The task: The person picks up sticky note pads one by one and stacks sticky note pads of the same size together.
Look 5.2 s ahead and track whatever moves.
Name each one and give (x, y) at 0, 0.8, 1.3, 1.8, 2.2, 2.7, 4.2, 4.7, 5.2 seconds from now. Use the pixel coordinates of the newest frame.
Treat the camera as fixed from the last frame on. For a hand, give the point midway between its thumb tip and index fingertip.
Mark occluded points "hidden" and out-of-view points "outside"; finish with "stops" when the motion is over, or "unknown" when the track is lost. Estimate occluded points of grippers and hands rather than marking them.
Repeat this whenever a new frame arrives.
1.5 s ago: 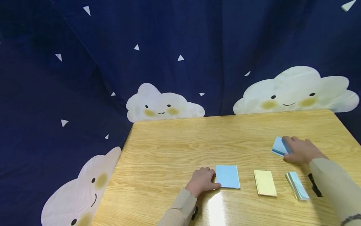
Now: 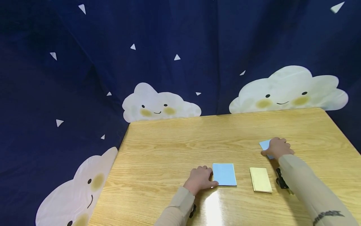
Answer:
blue square sticky note pad: (270, 149) (267, 148) (265, 148) (264, 148) (264, 147) (259, 148) (256, 148) (239, 145) (228, 148)
right hand: (270, 150) (267, 149) (266, 149) (265, 147) (265, 145) (257, 146) (255, 145) (239, 142) (227, 146)

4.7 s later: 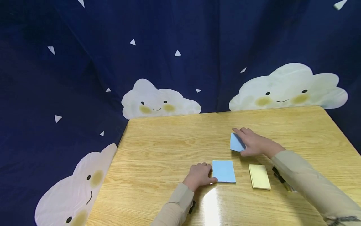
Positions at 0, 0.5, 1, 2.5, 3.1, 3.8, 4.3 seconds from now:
blue square sticky note pad: (239, 143) (228, 146) (224, 153) (221, 171) (223, 171) stops
left hand: (215, 177) (215, 176) (215, 176) (213, 176) (214, 173) (220, 172) (221, 172)
right hand: (239, 140) (227, 144) (222, 151) (222, 169) (221, 169) (224, 171) (225, 170)

